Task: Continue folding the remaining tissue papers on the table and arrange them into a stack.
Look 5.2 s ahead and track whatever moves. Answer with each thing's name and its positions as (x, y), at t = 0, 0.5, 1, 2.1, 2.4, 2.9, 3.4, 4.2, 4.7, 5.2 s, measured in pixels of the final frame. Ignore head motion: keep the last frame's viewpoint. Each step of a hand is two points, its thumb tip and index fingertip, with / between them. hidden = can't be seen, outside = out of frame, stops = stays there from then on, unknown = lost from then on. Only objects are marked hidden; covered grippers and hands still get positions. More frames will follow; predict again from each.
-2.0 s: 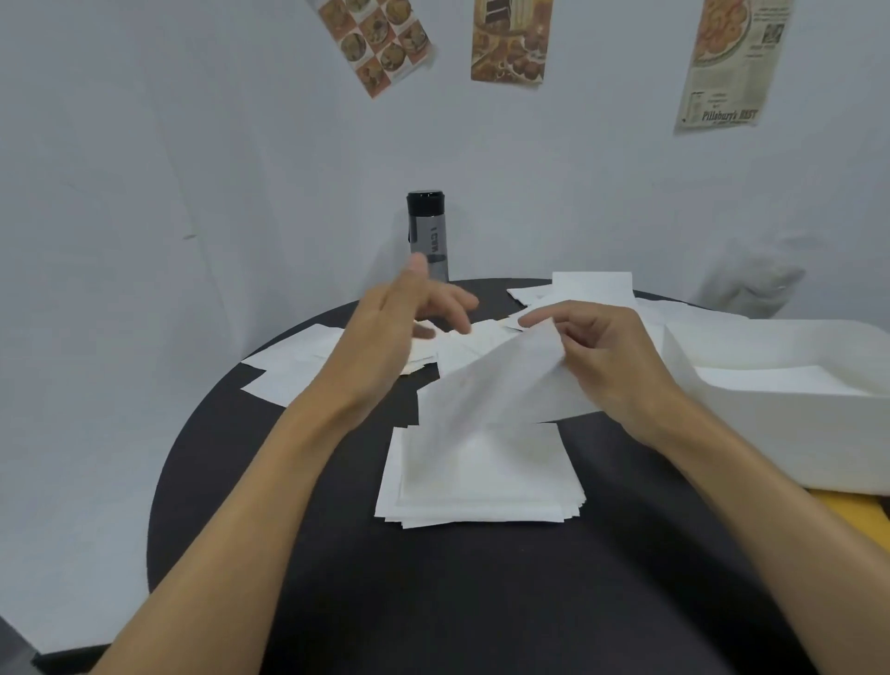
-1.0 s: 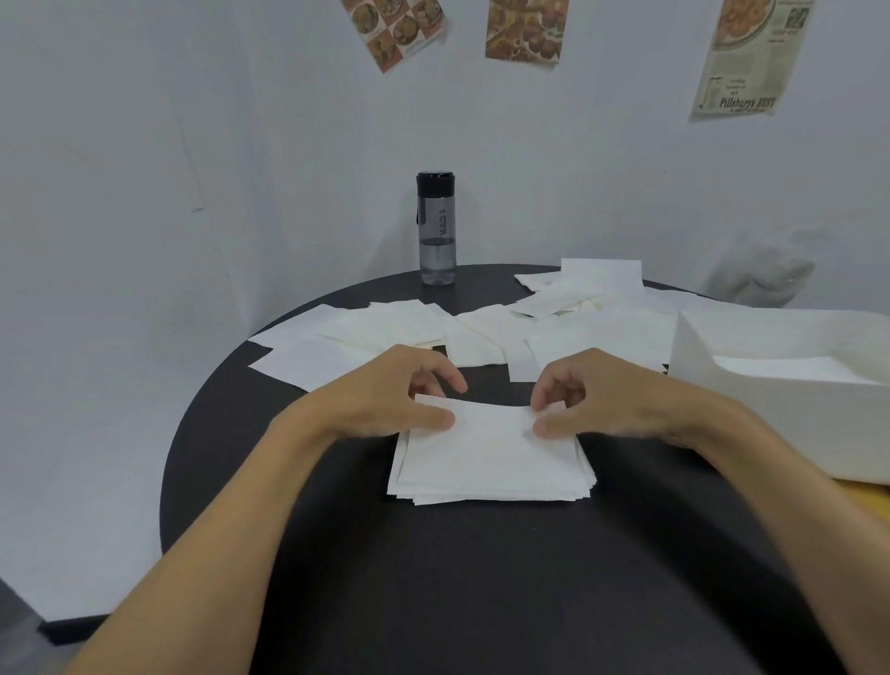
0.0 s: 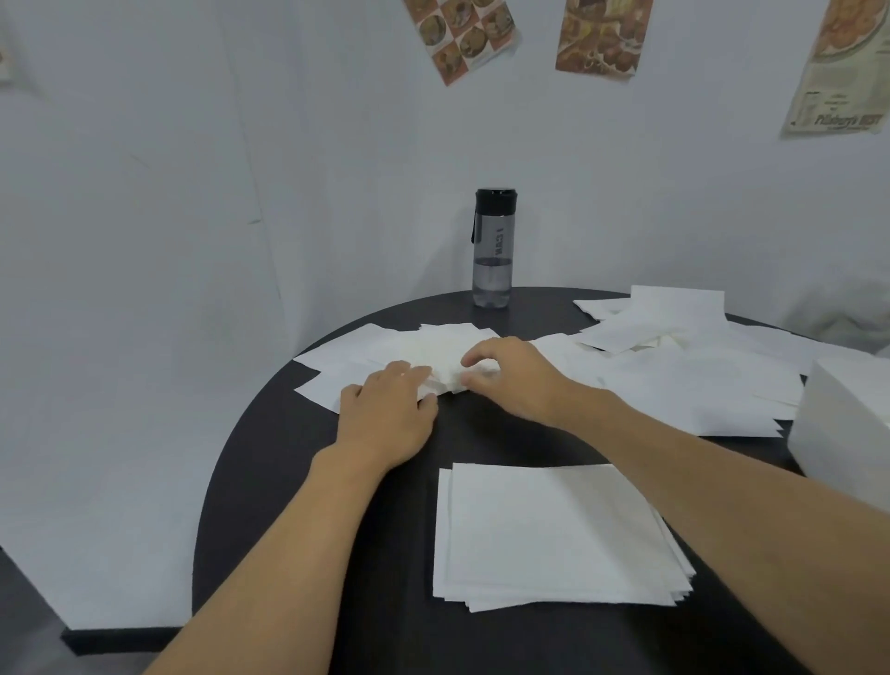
white tissue paper: (438, 355) (432, 359) (446, 353) (535, 314) (531, 360) (573, 489) (552, 526) stops
white tissue paper: hidden hidden hidden hidden hidden hidden (447, 354) (424, 354) (432, 358) (464, 298)
left hand: (428, 389)/(427, 362) (426, 389)/(431, 371) (423, 389)/(428, 366) (469, 319)/(478, 272) (470, 331)/(494, 322) (500, 419)/(506, 386) (469, 405)/(465, 407) (412, 398)/(427, 399) (418, 397)/(423, 378) (419, 394)/(422, 366)
right hand: (459, 373)/(460, 362) (439, 384)/(446, 369) (469, 332)/(466, 342) (643, 244)/(631, 264) (596, 307)/(578, 308) (594, 447)/(579, 447) (597, 515)/(587, 481) (424, 388)/(444, 373) (462, 338)/(460, 358) (518, 261)/(504, 275)

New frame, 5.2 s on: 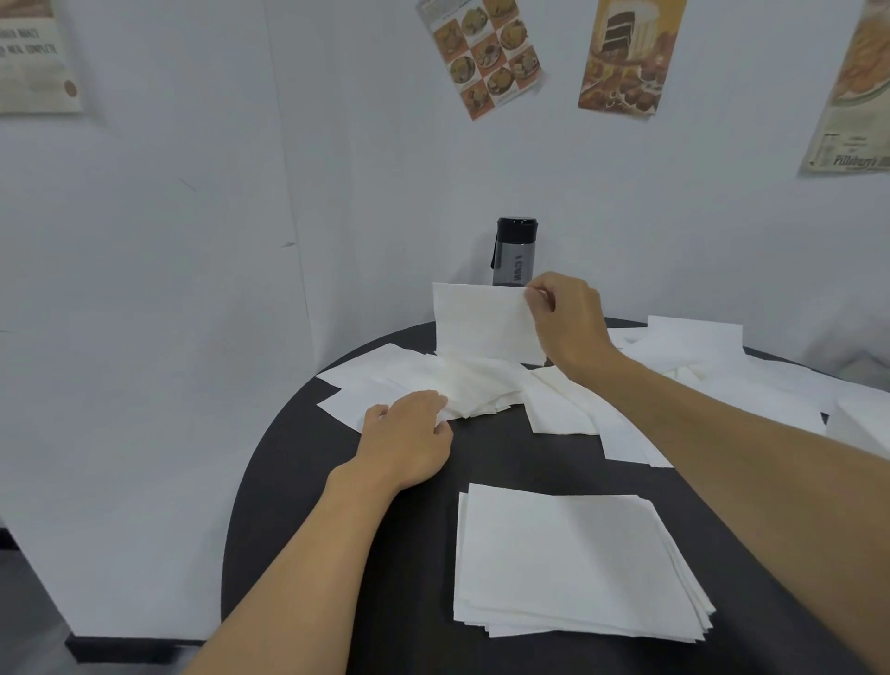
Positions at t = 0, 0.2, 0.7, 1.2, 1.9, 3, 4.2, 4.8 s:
white tissue paper: (487, 324) (505, 314) (568, 414) (571, 557) stops
white tissue paper: (473, 387) (473, 387) (473, 387) (473, 387) (473, 387) (501, 317) (568, 404) (586, 420)
left hand: (439, 416)/(442, 388) (448, 349)/(420, 323) (511, 380)/(513, 369) (527, 507)/(542, 487) (452, 403)/(454, 378) (459, 392)/(455, 363) (479, 363)/(527, 358) (512, 374)/(519, 347)
right hand: (541, 291)/(527, 303) (564, 272)/(543, 278) (625, 362)/(613, 355) (606, 498)/(600, 494) (507, 397)/(508, 395) (559, 288)/(547, 295) (651, 354)/(627, 351) (632, 413)/(627, 362)

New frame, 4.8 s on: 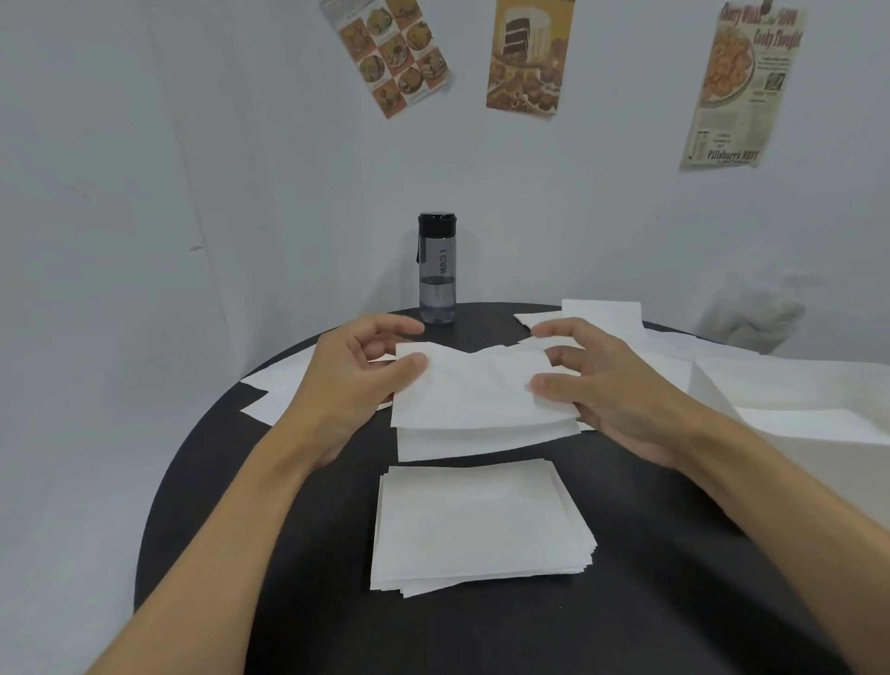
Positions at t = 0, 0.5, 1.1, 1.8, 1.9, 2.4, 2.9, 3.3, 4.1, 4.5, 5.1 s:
white tissue paper: (484, 395) (494, 507) (483, 523) (485, 526) (485, 526) (485, 526) (485, 526) (485, 526) (485, 526) hidden hidden
white tissue paper: hidden hidden (395, 372) (395, 372) (392, 373) (389, 369) (404, 337) (464, 355) (499, 439) (485, 519) (484, 526)
left hand: (421, 360)/(425, 335) (444, 442)/(459, 415) (451, 466)/(461, 430) (381, 404)/(386, 385) (381, 404)/(386, 384) (385, 407)/(386, 381) (350, 355)/(326, 324) (409, 360)/(402, 329) (444, 389)/(441, 375) (433, 471)/(444, 447) (430, 481)/(438, 448)
right hand: (526, 386)/(523, 341) (540, 474)/(514, 447) (517, 501)/(511, 450) (429, 372)/(432, 365) (422, 372)/(436, 368) (416, 368)/(414, 362) (452, 302)/(438, 299) (506, 314)/(489, 303) (523, 396)/(523, 396) (507, 483)/(502, 471) (492, 528)/(470, 490)

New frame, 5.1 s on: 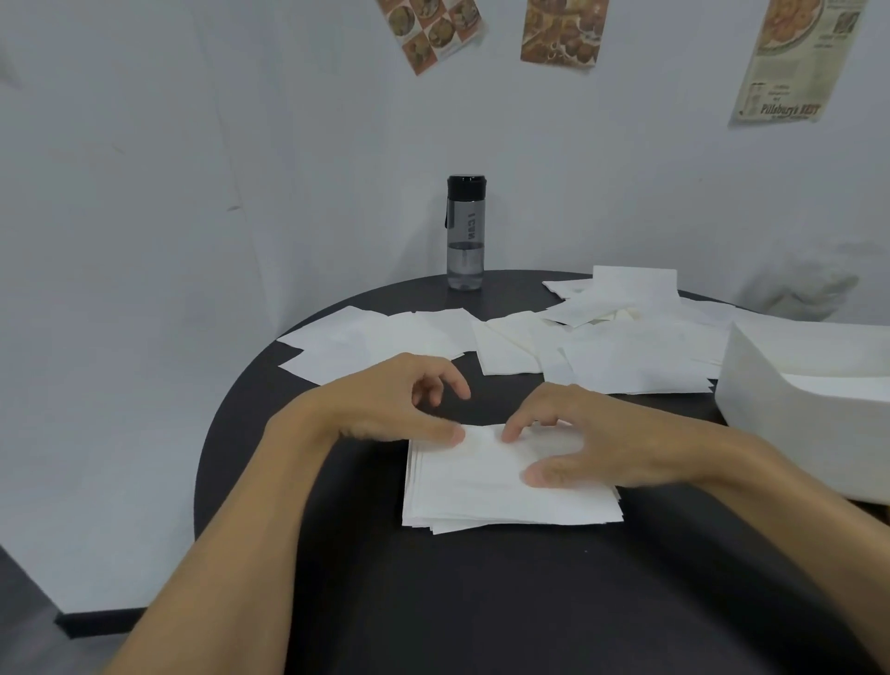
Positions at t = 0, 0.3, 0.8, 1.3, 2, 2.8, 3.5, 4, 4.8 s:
white tissue paper: (334, 359) (334, 359) (365, 354) (491, 317) (505, 340) (511, 334) (498, 471) stops
white tissue paper: (330, 328) (330, 328) (330, 328) (330, 328) (330, 328) (330, 328) (330, 328) (334, 324) (374, 271)
left hand: (459, 433)/(467, 403) (376, 374)/(358, 352) (377, 377)/(373, 382) (435, 308)/(435, 318) (474, 309)/(478, 319) (445, 289)/(426, 232) (453, 433)/(470, 397) (367, 353)/(362, 343) (328, 269)/(338, 250)
right hand: (520, 477)/(498, 442) (502, 466)/(487, 439) (502, 443)/(494, 437) (522, 362)/(519, 345) (531, 340)/(526, 352) (570, 331)/(564, 328) (537, 457)/(527, 416) (545, 359)/(528, 391) (557, 351)/(530, 386)

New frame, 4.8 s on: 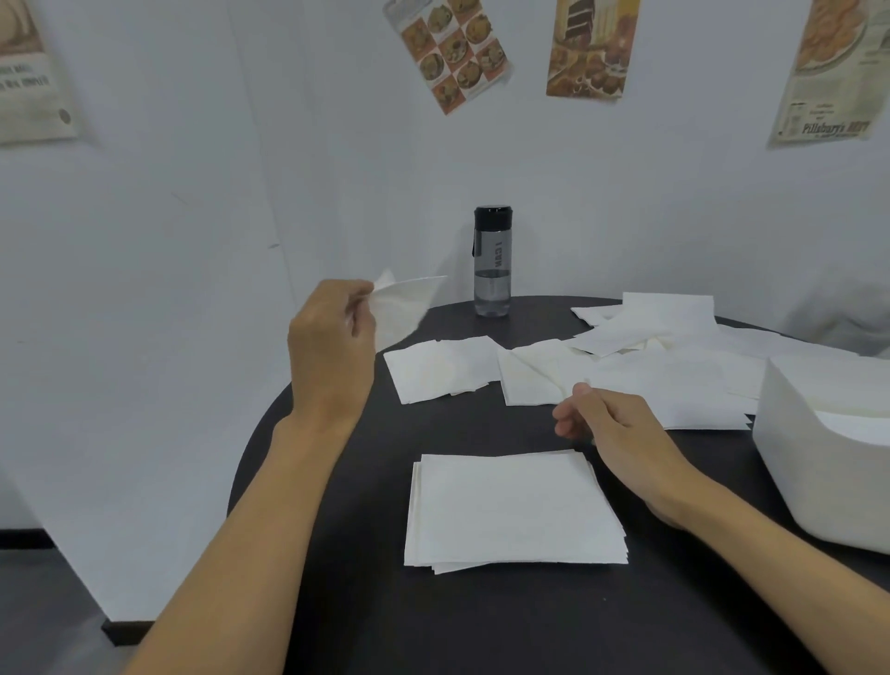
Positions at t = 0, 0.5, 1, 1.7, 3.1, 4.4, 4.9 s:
white tissue paper: (398, 306) (531, 374) (521, 467) (517, 507) stops
white tissue paper: (434, 370) (434, 370) (434, 370) (432, 370) (514, 350) (551, 376) (537, 379)
left hand: (355, 305)/(365, 287) (474, 330)/(463, 295) (488, 406)/(493, 378) (436, 394)/(448, 387) (475, 326)/(488, 291) (508, 347)/(488, 305) (494, 353)/(480, 309)
right hand: (579, 385)/(552, 420) (592, 362)/(583, 356) (560, 443)/(557, 421) (563, 417)/(554, 437) (540, 385)/(575, 314) (605, 319)/(595, 319) (603, 348)/(605, 347)

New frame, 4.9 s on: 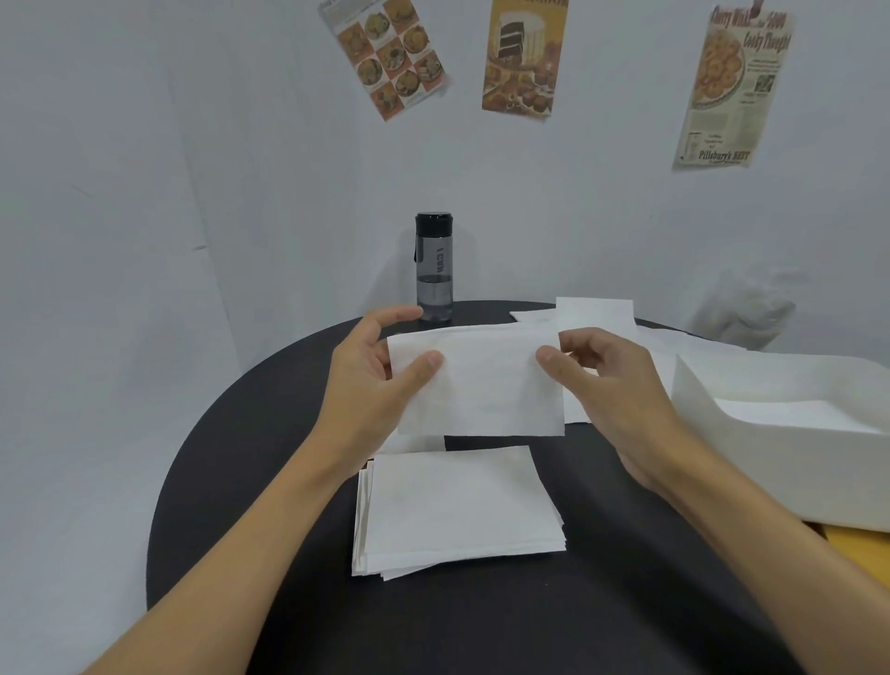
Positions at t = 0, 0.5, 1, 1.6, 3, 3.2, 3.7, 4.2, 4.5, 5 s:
white tissue paper: (480, 380) (499, 402) (455, 482) (459, 502) stops
white tissue paper: (414, 443) (414, 443) (414, 443) (414, 443) (394, 390) (384, 393) (373, 355) (422, 284) (455, 289) (447, 407)
white tissue paper: hidden hidden hidden (432, 418) (422, 378) (419, 382) (410, 420) (410, 420) (410, 420) hidden
left hand: (438, 356)/(423, 313) (447, 360)/(449, 365) (411, 422)/(404, 429) (379, 415)/(397, 438) (391, 406)/(384, 399) (393, 404)/(389, 403) (388, 325)/(389, 334) (383, 220)/(381, 209) (382, 306)/(385, 287) (370, 354)/(392, 352)
right hand: (539, 349)/(541, 348) (552, 345)/(576, 338) (509, 441)/(515, 446) (491, 441)/(496, 443) (435, 366)/(431, 355) (434, 369)/(429, 359) (453, 354)/(466, 328) (470, 276)/(466, 277) (498, 272)/(492, 264) (511, 373)/(502, 371)

